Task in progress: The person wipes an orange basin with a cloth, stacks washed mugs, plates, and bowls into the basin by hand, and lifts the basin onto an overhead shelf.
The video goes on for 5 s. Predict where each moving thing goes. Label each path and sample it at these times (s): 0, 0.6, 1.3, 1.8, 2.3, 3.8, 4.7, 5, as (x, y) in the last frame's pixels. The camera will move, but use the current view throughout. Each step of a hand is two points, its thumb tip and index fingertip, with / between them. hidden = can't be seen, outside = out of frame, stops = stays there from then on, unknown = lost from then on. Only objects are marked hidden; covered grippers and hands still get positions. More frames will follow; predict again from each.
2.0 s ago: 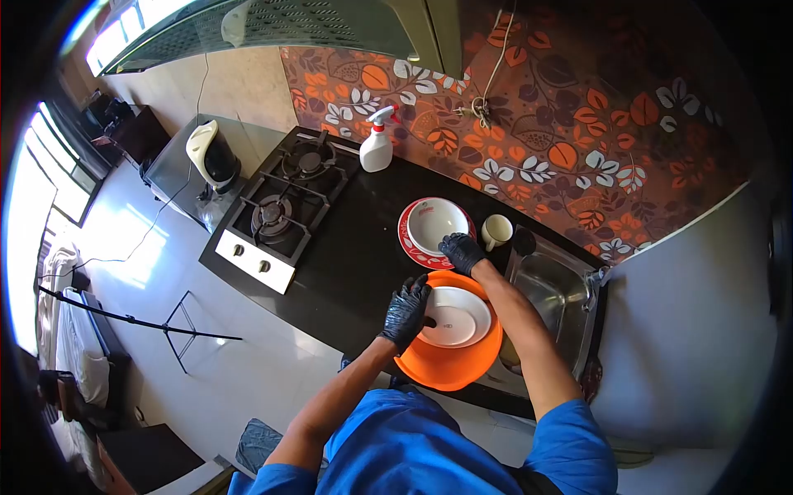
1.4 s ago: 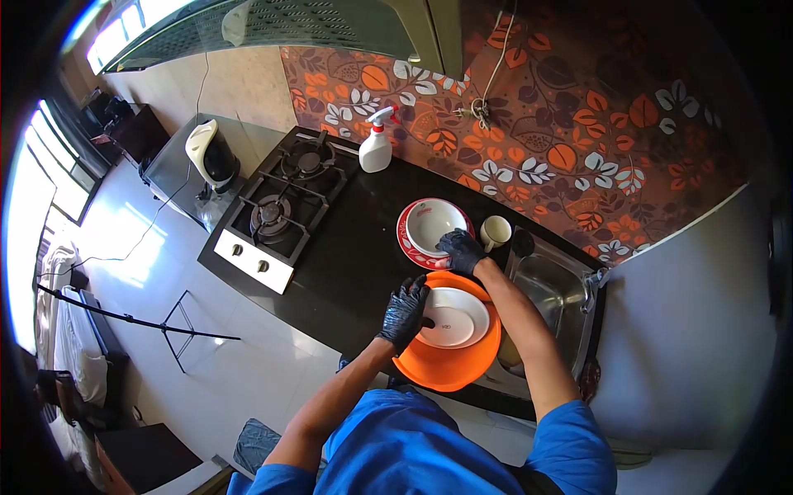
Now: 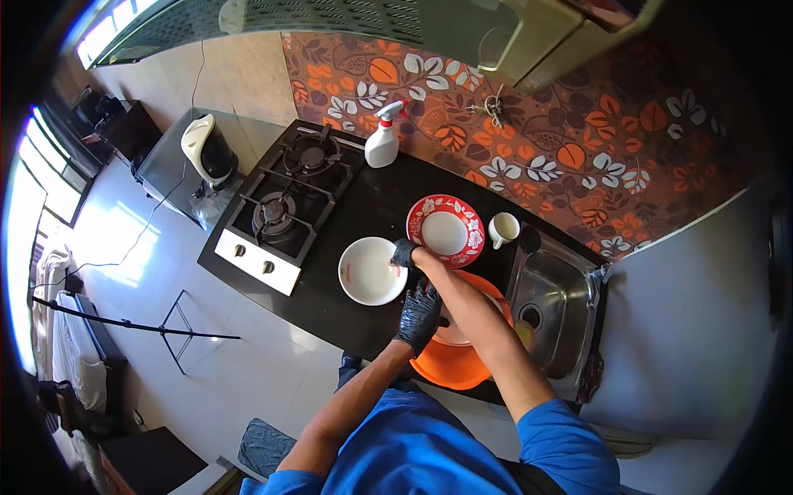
red floral-rimmed plate: (445, 231) (445, 231) (445, 231) (448, 229) (447, 225) (534, 370) (615, 338) (626, 311)
right hand: (386, 257)/(394, 253) (384, 263)/(395, 259) (457, 266)/(450, 251) (463, 268)/(454, 257) (456, 251)/(452, 247) (544, 386)/(540, 381) (636, 336)/(636, 325) (646, 301)/(644, 290)

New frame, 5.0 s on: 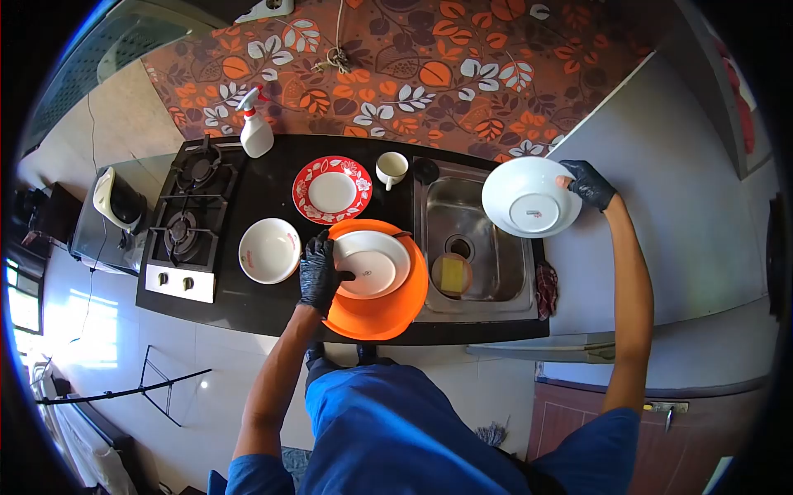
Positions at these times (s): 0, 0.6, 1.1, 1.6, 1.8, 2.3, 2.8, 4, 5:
red floral-rimmed plate: (532, 197) (527, 185) (481, 197) (378, 273) (367, 280) (360, 271) (364, 266) (359, 261) (359, 259)
left hand: (347, 277)/(335, 239) (346, 276)/(333, 240) (345, 275)/(333, 238) (341, 261)/(331, 238) (341, 257)/(336, 237) (341, 250)/(336, 229) (345, 270)/(342, 226) stops
right hand: (560, 183)/(556, 174) (557, 161)/(554, 160) (529, 180)/(520, 172) (412, 251)/(418, 250) (394, 262)/(398, 258) (381, 253)/(385, 251) (376, 243)/(381, 233) (361, 198)/(352, 193) (351, 204)/(347, 201)

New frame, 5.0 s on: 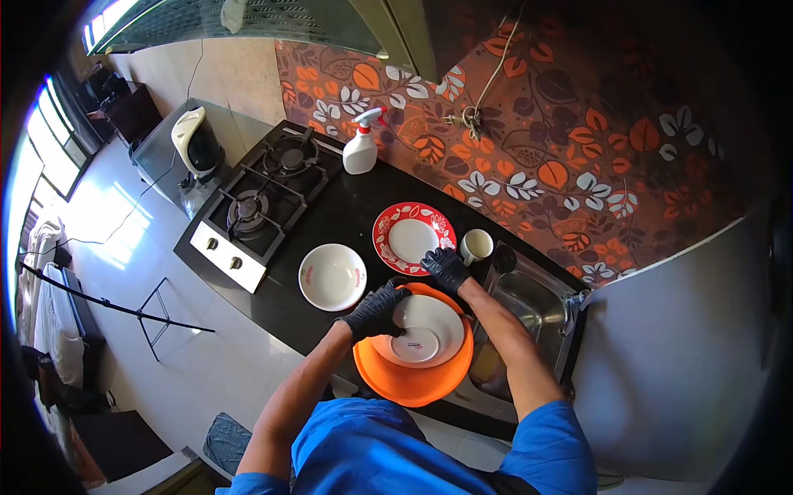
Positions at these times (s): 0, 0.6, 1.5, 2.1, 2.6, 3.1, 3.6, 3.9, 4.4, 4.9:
red floral-rimmed plate: (419, 330) (422, 336) (424, 336) (423, 335) (423, 337) (423, 336) (423, 336) (423, 336) (415, 334) (425, 312)
red floral-rimmed plate: (414, 239) (502, 256) (543, 369) (529, 393) (541, 383) (548, 358) (547, 357) (546, 358) (498, 349) (420, 353)
right hand: (428, 267)/(425, 261) (516, 296)/(517, 295) (546, 402)/(545, 401) (543, 409)/(539, 408) (566, 384)/(562, 377) (571, 364)/(569, 355) (575, 356)/(573, 350) (574, 356)/(571, 351) (539, 353)/(534, 341) (445, 350)/(447, 339)

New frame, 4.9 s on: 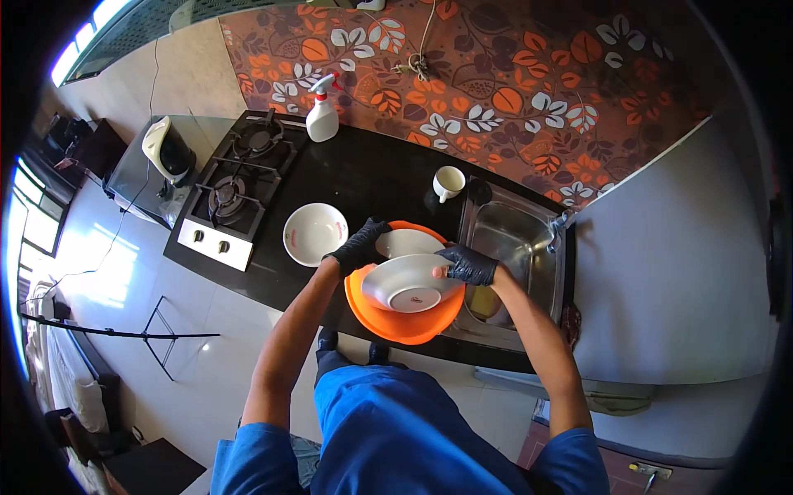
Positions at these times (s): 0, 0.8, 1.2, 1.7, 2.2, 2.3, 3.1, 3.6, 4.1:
white bowl with red print: (315, 234) (315, 234) (315, 234) (315, 234) (315, 235) (318, 236) (330, 204) (486, 261) (555, 296)
red floral-rimmed plate: (410, 283) (407, 272) (404, 279) (414, 273) (423, 268) (422, 267) (405, 277) (407, 273) (411, 274)
left hand: (387, 258)/(392, 231) (393, 274)/(388, 231) (393, 273)/(389, 230) unknown
right hand: (433, 274)/(434, 266) (423, 255)/(431, 243) (382, 227)/(386, 212) (336, 221)/(343, 212) (340, 209)/(343, 212) (344, 210)/(346, 212) (367, 196)/(371, 180) (512, 267)/(518, 251) (569, 311)/(573, 305)

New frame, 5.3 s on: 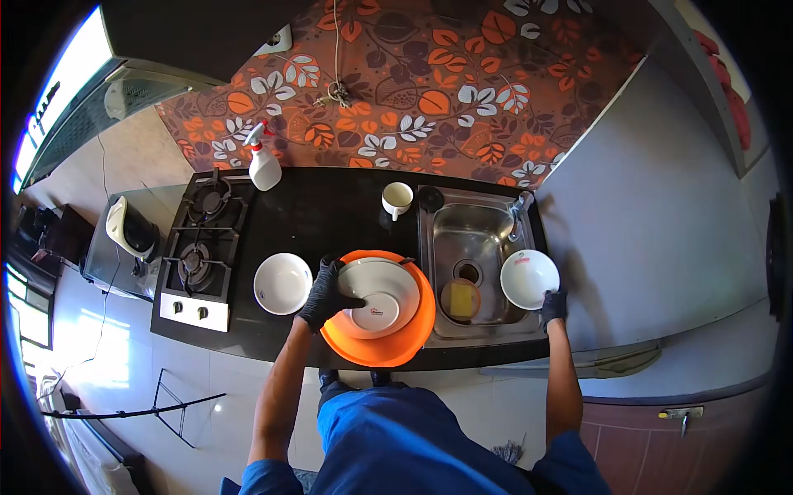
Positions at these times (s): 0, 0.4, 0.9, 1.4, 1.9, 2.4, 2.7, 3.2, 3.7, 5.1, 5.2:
white bowl with red print: (529, 280) (499, 289) (417, 318) (396, 332) (385, 326) (379, 326) (379, 326) (379, 323) (375, 321) (369, 322) (367, 322)
white bowl with rooster design: (283, 283) (283, 283) (283, 283) (283, 283) (283, 283) (283, 283) (283, 283) (283, 283) (283, 283) (285, 273) (286, 261)
left hand: (362, 301)/(346, 265) (359, 301)/(345, 267) (185, 269)/(174, 264) (223, 268)/(220, 258) (368, 336)/(369, 326) (364, 325)/(363, 322) (364, 324)/(363, 321) (373, 333)/(360, 307) (368, 332)/(356, 304) (260, 283)/(257, 279) (258, 270)/(255, 266)
right hand: (551, 291)/(560, 280) (522, 304)/(528, 280) (445, 308)/(433, 310) (415, 311)/(408, 325) (402, 303)/(400, 322) (386, 339)/(397, 297) (386, 340)/(393, 297) (384, 341)/(394, 304) (382, 337)/(392, 299) (378, 328)/(394, 291) (378, 322)/(395, 285)

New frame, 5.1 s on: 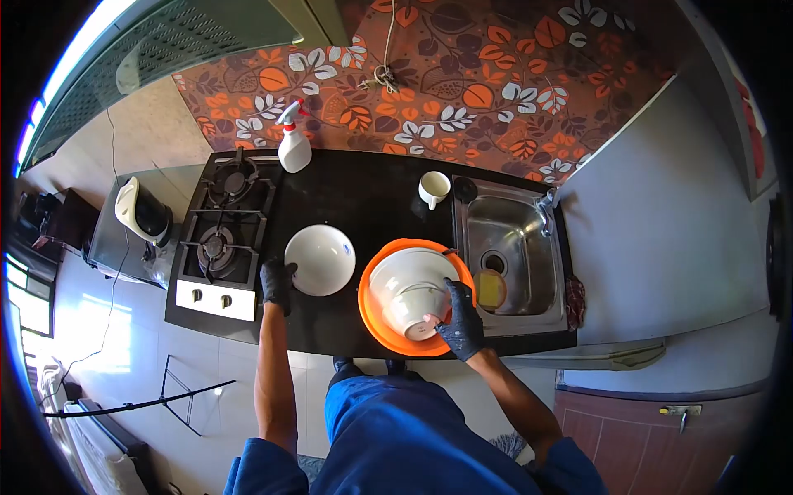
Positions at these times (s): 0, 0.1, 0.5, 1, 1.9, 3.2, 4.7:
white bowl with red print: (418, 312) (418, 312) (423, 310) (423, 310) (423, 310) (424, 309) (417, 295)
white bowl with rooster design: (320, 260) (326, 247) (447, 253) (531, 267) (536, 276) (522, 263) (421, 321)
left hand: (293, 270)/(288, 265) (295, 257)/(291, 253) (409, 249)/(407, 242) (509, 265)/(506, 263) (397, 269)/(395, 254) (422, 330)/(402, 288) (347, 242)/(341, 222)
right hand: (429, 318)/(448, 282) (431, 313)/(450, 276) (469, 299)/(469, 280) (539, 299)/(538, 290) (550, 281)/(541, 280) (558, 273)/(534, 266) (429, 303)/(437, 312)

